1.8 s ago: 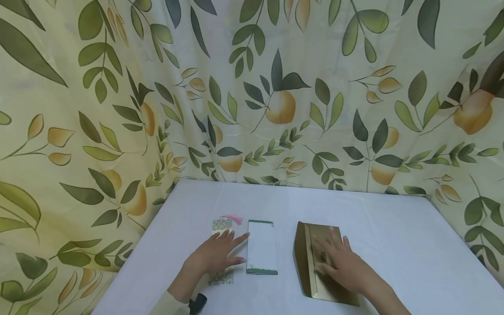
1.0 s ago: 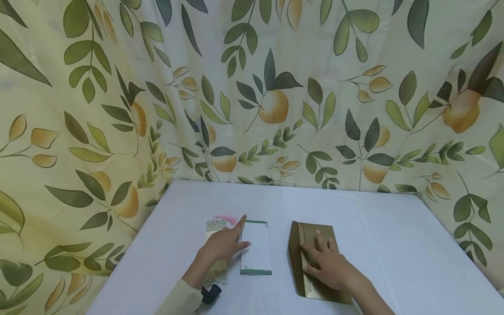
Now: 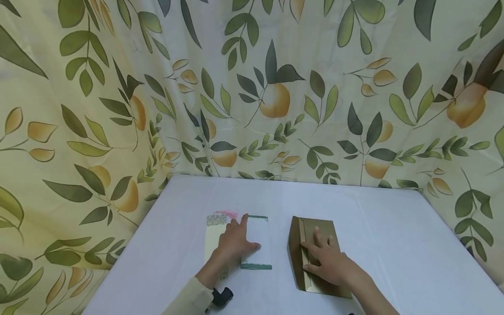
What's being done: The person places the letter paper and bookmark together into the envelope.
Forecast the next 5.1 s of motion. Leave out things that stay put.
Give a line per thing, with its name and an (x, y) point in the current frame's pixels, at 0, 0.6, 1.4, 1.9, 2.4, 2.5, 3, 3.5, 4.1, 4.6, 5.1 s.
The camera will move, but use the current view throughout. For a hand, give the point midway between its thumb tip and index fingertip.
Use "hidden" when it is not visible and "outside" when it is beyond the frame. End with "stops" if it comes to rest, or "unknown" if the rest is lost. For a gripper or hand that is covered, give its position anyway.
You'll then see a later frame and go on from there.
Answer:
white letter paper with green borders: (257, 242) (258, 241) (259, 240) (259, 241) (261, 240) (261, 239) (267, 239) (274, 241) (277, 237) (284, 249) (287, 251)
left hand: (262, 229) (266, 233) (266, 238) (265, 240) (267, 235) (268, 234) (273, 233) (279, 235) (278, 233) (285, 241) (288, 244)

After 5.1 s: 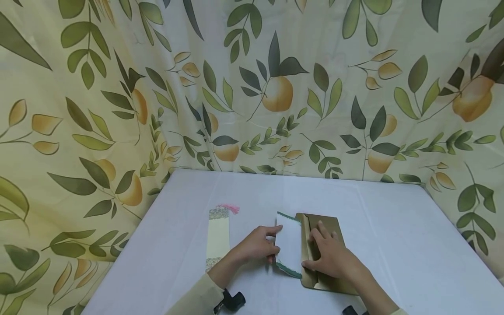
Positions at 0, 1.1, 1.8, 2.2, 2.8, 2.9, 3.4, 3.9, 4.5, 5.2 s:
white letter paper with green borders: (289, 245) (296, 249) (296, 246) (296, 245) (298, 248) (298, 249) (299, 253) (301, 251) (301, 251) hidden
gold envelope: (324, 253) (319, 255) (315, 254) (313, 256) stops
left hand: (290, 239) (301, 243) (300, 242) (298, 240) (302, 243) (303, 244) (306, 248) (310, 253) (306, 250) (291, 236)

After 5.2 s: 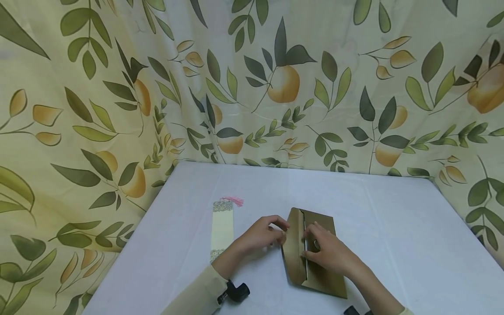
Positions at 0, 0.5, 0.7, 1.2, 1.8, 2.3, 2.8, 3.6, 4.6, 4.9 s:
cream bookmark with pink tassel: (222, 231) (222, 231) (222, 231) (222, 231) (222, 231) (223, 234) (223, 234) (225, 231) (247, 225) (254, 230)
left hand: (296, 230) (279, 219) (270, 215) (251, 211) (233, 207) (235, 208) (240, 209) (242, 210) (257, 205) (263, 208)

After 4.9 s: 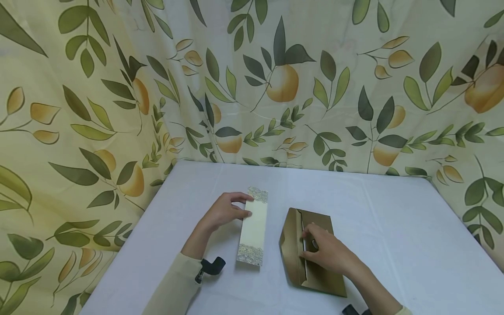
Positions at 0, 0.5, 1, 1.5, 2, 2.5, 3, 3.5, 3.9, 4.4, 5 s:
cream bookmark with pink tassel: (254, 227) (262, 230) (274, 234) (283, 244) (284, 247) (285, 248) (286, 245) (286, 243) (289, 244) (291, 246) (293, 248)
left hand: (261, 207) (269, 211) (281, 215) (291, 223) (292, 226) (292, 228) (290, 226) (291, 226) (294, 227) (296, 230) (296, 235)

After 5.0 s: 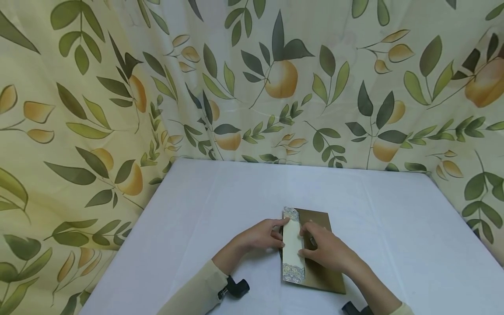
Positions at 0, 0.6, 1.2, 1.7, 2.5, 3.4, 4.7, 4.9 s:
left hand: (296, 232) (298, 234) (304, 237) (304, 234) (305, 235) (304, 236) (286, 221) (285, 223)

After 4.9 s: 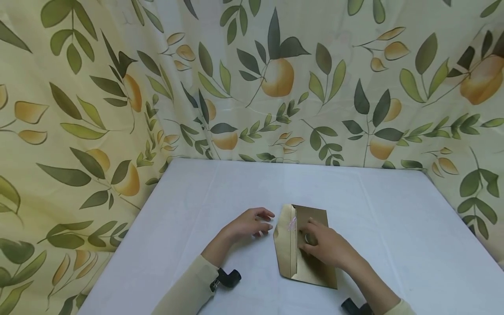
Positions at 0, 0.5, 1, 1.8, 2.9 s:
left hand: (282, 222) (284, 222) (288, 221) (305, 235) (308, 247)

